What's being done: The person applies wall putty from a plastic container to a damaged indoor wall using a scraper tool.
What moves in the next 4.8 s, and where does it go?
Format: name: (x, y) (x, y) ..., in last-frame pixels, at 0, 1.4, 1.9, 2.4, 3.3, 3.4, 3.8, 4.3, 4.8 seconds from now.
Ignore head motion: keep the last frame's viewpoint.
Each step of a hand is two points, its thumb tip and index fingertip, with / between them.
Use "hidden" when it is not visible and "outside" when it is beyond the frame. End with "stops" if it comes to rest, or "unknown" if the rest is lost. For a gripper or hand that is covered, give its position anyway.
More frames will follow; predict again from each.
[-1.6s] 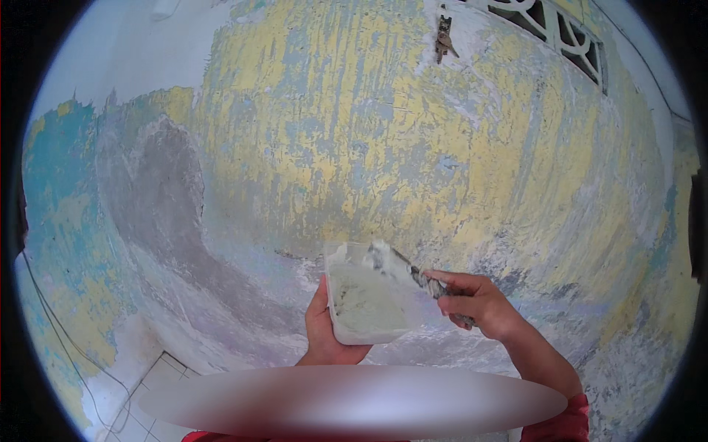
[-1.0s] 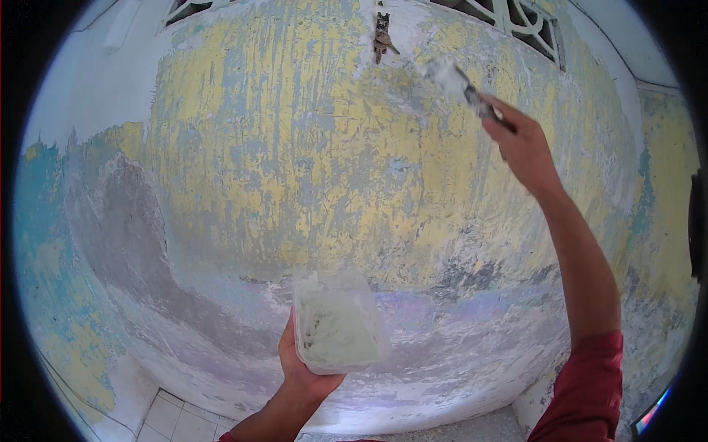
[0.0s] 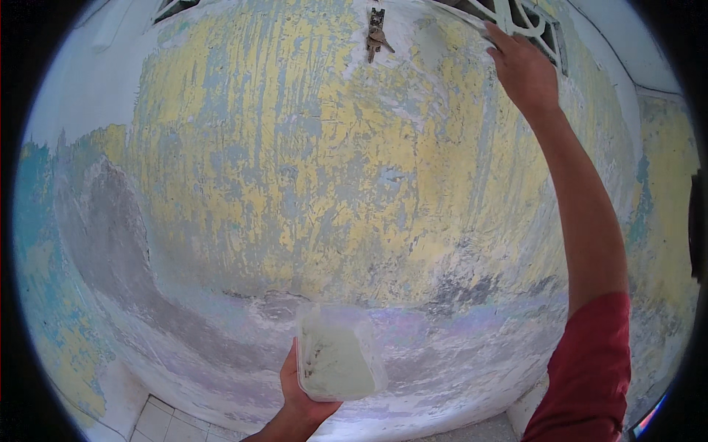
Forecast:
clear plastic putty container: (340, 354) (334, 367) (332, 362) (327, 367) (324, 372) (327, 373) (341, 370) (395, 311) (449, 251)
metal putty scraper with black handle: (470, 22) (477, 74) (423, 43) (435, 102) (443, 91) (448, 115) (505, 125) (507, 128) (540, 103)
left hand: (297, 340)/(329, 325) (293, 350)/(327, 340) (291, 345)/(324, 336) (286, 349)/(320, 340) (287, 355)/(318, 343) (288, 356)/(319, 344) (300, 354)/(334, 343) (347, 297)/(386, 277) (397, 232)/(431, 207)
right hand: (499, 53)/(489, 26) (500, 98)/(488, 75) (448, 74)/(441, 53) (448, 148)/(447, 119) (479, 129)/(467, 106) (485, 153)/(471, 131) (518, 161)/(517, 137) (518, 165)/(515, 140) (549, 136)/(551, 112)

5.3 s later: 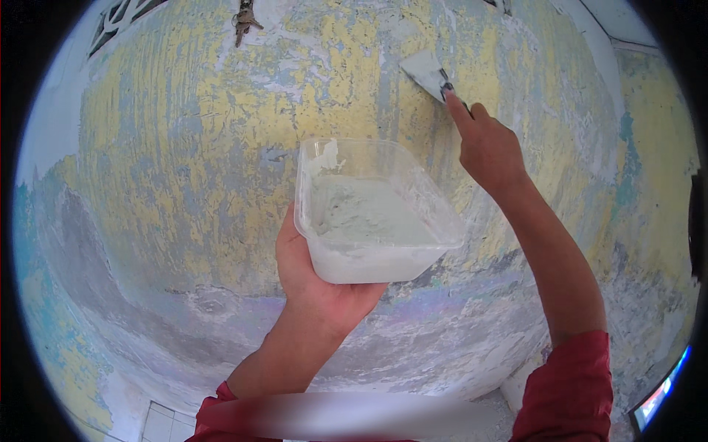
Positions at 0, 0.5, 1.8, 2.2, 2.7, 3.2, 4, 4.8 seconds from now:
clear plastic putty container: (372, 213) (355, 255) (316, 275) (310, 282) (309, 281) (307, 283) (291, 292) (249, 307)
metal putty scraper with black handle: (436, 82) (419, 17) (451, 66) outside (469, 59) (449, 31) (413, 9) (395, 198)
left hand: (301, 194)/(350, 168) (288, 241)/(333, 210) (252, 260)/(294, 229) (252, 266)/(294, 238) (255, 264)/(294, 239) (256, 268)/(293, 243) (239, 278)/(273, 253) (200, 300)/(234, 275)
right hand: (470, 128)/(455, 93) (460, 44)/(441, 26) (475, 95)/(476, 64) (460, 28)/outside (504, 101)/(489, 61) (495, 57)/(463, 29) (458, 34)/(435, 11) (407, 248)/(408, 213)

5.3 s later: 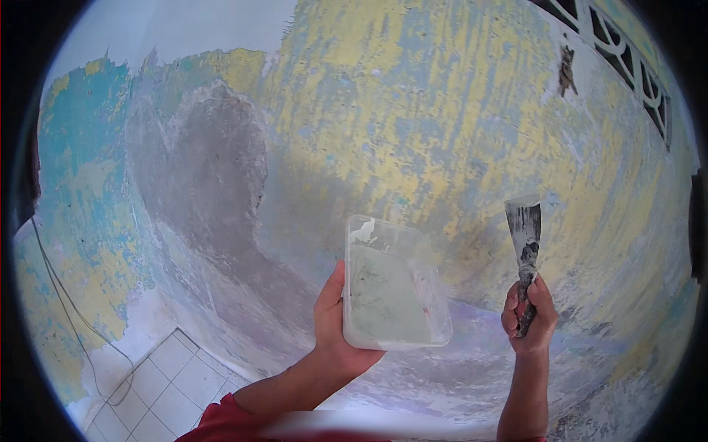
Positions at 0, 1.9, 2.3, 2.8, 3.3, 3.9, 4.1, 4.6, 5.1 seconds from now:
clear plastic putty container: (393, 285) (329, 283) (325, 283) (307, 274) (268, 268) (286, 279) (302, 299) (318, 316) (340, 315)
metal putty scraper with black handle: (525, 260) (469, 73) (455, 72) (440, 77) (471, 201) (477, 271) (464, 311) (466, 322) (445, 309)
left hand: (343, 266)/(386, 251) (284, 268)/(325, 251) (279, 266)/(319, 248) (259, 262)/(296, 240) (226, 259)/(259, 237) (247, 269)/(281, 254) (264, 286)/(299, 271) (280, 302)/(314, 290) (304, 298)/(338, 291)
right hand: (534, 284)/(523, 277) (500, 116)/(493, 92) (497, 94)/(487, 83) (482, 112)/(469, 91) (491, 254)/(490, 220) (480, 313)/(486, 286) (464, 345)/(471, 323) (470, 351)/(471, 331) (463, 346)/(457, 319)

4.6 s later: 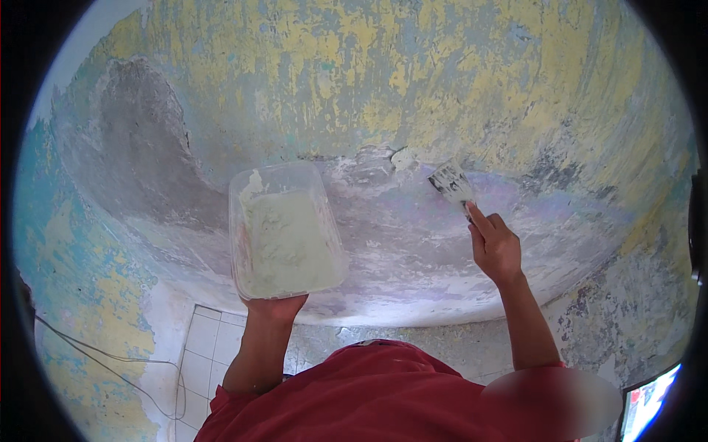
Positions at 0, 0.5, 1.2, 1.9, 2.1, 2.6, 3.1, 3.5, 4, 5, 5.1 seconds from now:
clear plastic putty container: (287, 232) (311, 222) (350, 227) (370, 232) (372, 234) (373, 231) (364, 231) (353, 235) (355, 231) (365, 230) (362, 232)
metal putty scraper with black handle: (458, 192) (430, 182) (514, 194) (412, 231) (413, 239) (429, 241) (433, 184) (416, 164) (482, 184) (446, 166) (466, 169)
left hand: (241, 233)/(274, 205) (264, 218)/(302, 196) (305, 221)/(343, 199) (325, 223)/(361, 206) (325, 224)/(361, 206) (329, 224)/(361, 205) (318, 228)/(350, 206) (309, 231)/(339, 208) (309, 226)/(341, 205) (320, 225)/(354, 205) (317, 227)/(352, 207)
right hand: (472, 225)/(467, 202) (462, 221)/(447, 190) (530, 232)/(527, 193) (448, 243)/(444, 235) (448, 254)/(433, 241) (460, 250)/(442, 254) (464, 208)/(449, 192) (470, 193)/(445, 173) (503, 220)/(494, 194) (487, 191)/(471, 172) (500, 192)/(486, 174)

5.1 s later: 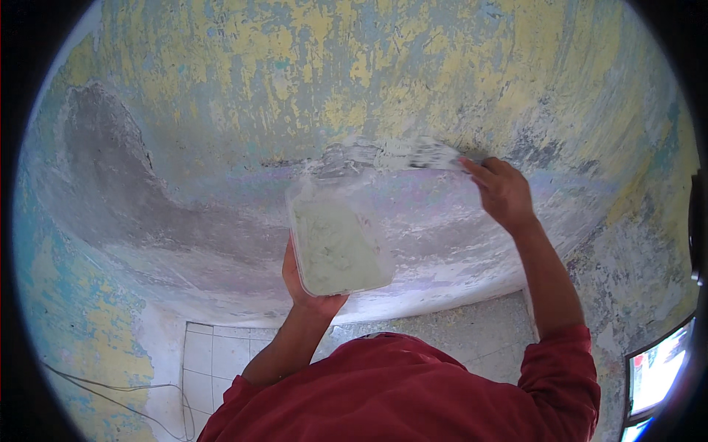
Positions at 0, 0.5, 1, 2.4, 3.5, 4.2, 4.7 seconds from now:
clear plastic putty container: (337, 236) (331, 248) (330, 246) (336, 245) (334, 244) (347, 243) (355, 237)
metal putty scraper with black handle: (440, 158) (471, 196) (435, 182) (427, 188) (479, 242) (497, 178) (499, 207)
left hand: (290, 236)/(323, 211) (283, 245)/(316, 218) (284, 243)/(318, 216) (291, 237)/(328, 214) (297, 239)/(334, 222) (312, 227)/(345, 206) (320, 225)/(354, 205)
right hand: (478, 178)/(462, 161) (490, 230)/(487, 202) (456, 204)/(454, 181) (451, 215)/(457, 196) (490, 259)/(478, 266) (492, 197)/(495, 204) (494, 227)/(498, 235)

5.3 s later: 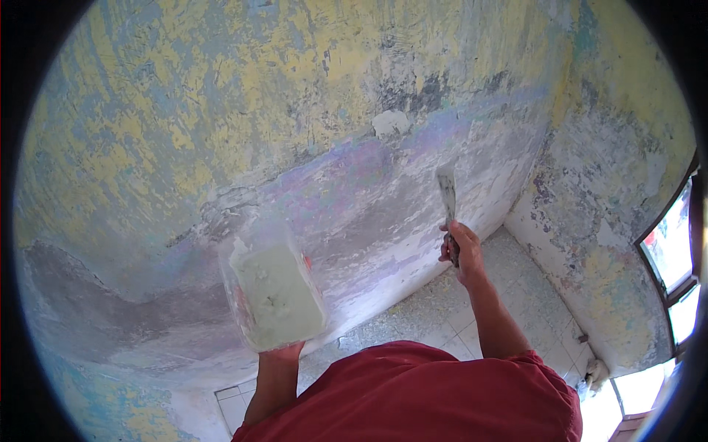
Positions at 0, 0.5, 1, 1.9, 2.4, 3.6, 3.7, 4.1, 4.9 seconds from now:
clear plastic putty container: (273, 287) (298, 277) (296, 265) (295, 279) (308, 272) (306, 282) (303, 283) stops
metal putty scraper with black handle: (449, 208) (414, 128) (442, 180) (414, 147) (450, 139) (391, 144) (393, 142) (462, 134) (408, 151)
left hand: (237, 289)/(265, 255) (261, 281)/(285, 243) (260, 274)/(282, 240) (260, 284)/(279, 254) (269, 276)/(295, 241) (265, 288)/(291, 252) (263, 290)/(289, 254) (265, 291)/(291, 257) (261, 296)/(288, 262)
right hand: (452, 222)/(440, 232) (424, 151)/(428, 160) (446, 197)/(452, 204) (439, 163)/(446, 153) (472, 158)/(475, 153) (423, 157)/(426, 145) (421, 149)/(425, 139) (478, 149)/(480, 143) (438, 164)/(438, 154)

